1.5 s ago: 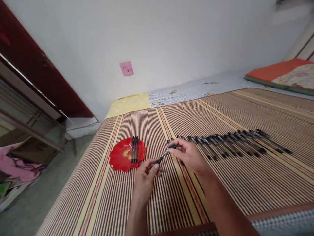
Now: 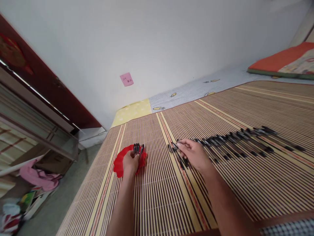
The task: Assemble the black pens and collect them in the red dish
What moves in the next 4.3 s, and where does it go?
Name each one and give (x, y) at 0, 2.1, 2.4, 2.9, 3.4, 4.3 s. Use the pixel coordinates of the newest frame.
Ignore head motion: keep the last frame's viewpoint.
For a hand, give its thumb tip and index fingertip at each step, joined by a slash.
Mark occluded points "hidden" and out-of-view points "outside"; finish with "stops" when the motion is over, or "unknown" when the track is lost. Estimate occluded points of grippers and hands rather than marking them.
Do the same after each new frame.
black pen: hidden (179, 158) (179, 158) (179, 158) (175, 151) (163, 174)
right hand: (177, 144)/(177, 146) (180, 141)/(179, 144) (180, 141)/(179, 143) (181, 141)/(180, 143) (177, 156)/(178, 157) (166, 171)/(169, 175)

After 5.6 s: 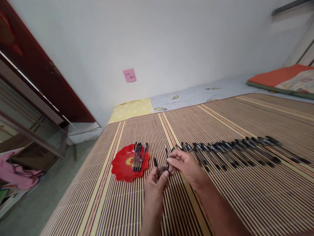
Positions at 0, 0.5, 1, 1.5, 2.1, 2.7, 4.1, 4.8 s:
black pen: (157, 170) (162, 173) (162, 175) (168, 173) (168, 176) (172, 187) (169, 177) (148, 175)
thin pen refill: (167, 159) (173, 163) (176, 161) (186, 152) (190, 153) (172, 166) hidden hidden
left hand: (168, 170)/(167, 169) (173, 174)/(170, 174) (175, 174)/(172, 174) (170, 171)/(176, 169) (172, 175)/(178, 170) (171, 176)/(177, 184) (173, 172)/(170, 180) (148, 165)/(152, 166)
right hand: (166, 159)/(169, 160) (174, 151)/(173, 152) (176, 150)/(176, 150) (201, 137)/(200, 137) (203, 139)/(202, 137) (173, 166)/(169, 165) (169, 160)/(169, 163) (174, 159)/(169, 151)

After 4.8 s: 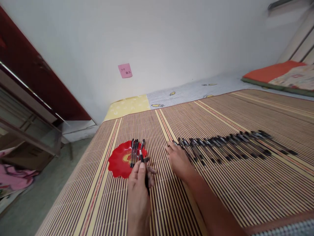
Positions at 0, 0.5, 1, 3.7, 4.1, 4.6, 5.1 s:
black pen: (145, 171) (149, 171) (158, 168) (129, 152) stops
black pen: hidden hidden hidden (190, 152) (190, 152) (186, 150) (161, 166)
clear and black pen cap: hidden (169, 158) (171, 141) (131, 142) stops
left hand: (145, 161)/(149, 162) (151, 161)/(154, 164) (160, 165)/(162, 168) (132, 144)/(131, 145) (153, 156)/(150, 152) (163, 160)/(162, 161) (162, 161)/(160, 159)
right hand: (171, 154)/(166, 147) (171, 160)/(169, 160) (169, 146)/(168, 141) (203, 129)/(201, 133) (192, 148)/(191, 151) (190, 160)/(189, 161) (177, 159)/(177, 163)

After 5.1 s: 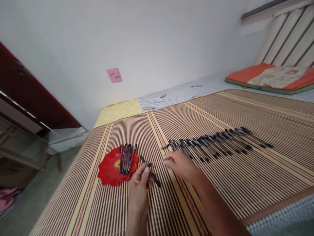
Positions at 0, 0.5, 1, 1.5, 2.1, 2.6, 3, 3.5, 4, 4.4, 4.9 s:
black pen: (150, 172) (147, 172) (141, 174) (145, 170) (151, 169) (155, 170) (155, 174) (154, 174) (153, 173) (152, 173) (149, 173)
thin pen refill: hidden (175, 153) (161, 153) (153, 159) (164, 157) (173, 148) (175, 150) hidden hidden hidden hidden
left hand: (151, 166)/(151, 164) (147, 167)/(148, 163) (148, 167)/(149, 166) (156, 171)/(155, 171) (156, 169)/(162, 174) (156, 169)/(164, 168) (160, 172)/(165, 166) (156, 172)/(161, 173) (158, 169)/(158, 173) (157, 170)/(156, 174) (155, 170)/(157, 174)
right hand: (167, 163)/(168, 166) (178, 158)/(178, 158) (163, 157)/(165, 161) (155, 152)/(155, 154) (166, 143)/(167, 146) (186, 132)/(185, 135) (188, 133)/(185, 134) (156, 160)/(153, 161) (153, 156)/(153, 157) (152, 161)/(155, 158) (153, 158)/(155, 162)

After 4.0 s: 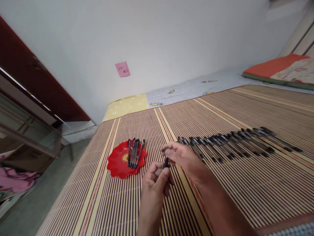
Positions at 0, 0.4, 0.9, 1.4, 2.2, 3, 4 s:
black pen: (164, 168) (164, 169) (160, 169) (154, 164) (153, 174) (162, 168) (167, 161)
clear and black pen cap: hidden hidden hidden (174, 144) (169, 151) (174, 152) (173, 147)
left hand: (168, 165)/(168, 169) (168, 166)/(166, 170) (165, 166)/(167, 170) (156, 162)/(157, 162) (154, 161)/(157, 165) (167, 168)/(167, 164) (166, 172)/(164, 175)
right hand: (164, 151)/(163, 153) (163, 157)/(165, 153) (164, 154)/(165, 157) (177, 144)/(171, 138) (167, 153)/(164, 151) (168, 156)/(168, 155) (165, 153)/(170, 158)

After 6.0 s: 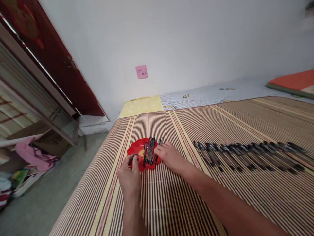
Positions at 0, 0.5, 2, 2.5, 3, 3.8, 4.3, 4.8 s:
black pen: (145, 155) (145, 155) (142, 150) (144, 149) (142, 152) (146, 147) hidden hidden
left hand: (136, 156)/(137, 156) (138, 156)/(139, 156) (145, 146)/(143, 148) (146, 144)/(145, 146) (145, 148)/(143, 150) (150, 147)/(148, 149) (154, 145)/(152, 144) unknown
right hand: (158, 153)/(157, 156) (154, 158)/(152, 160) (177, 192)/(176, 196) stops

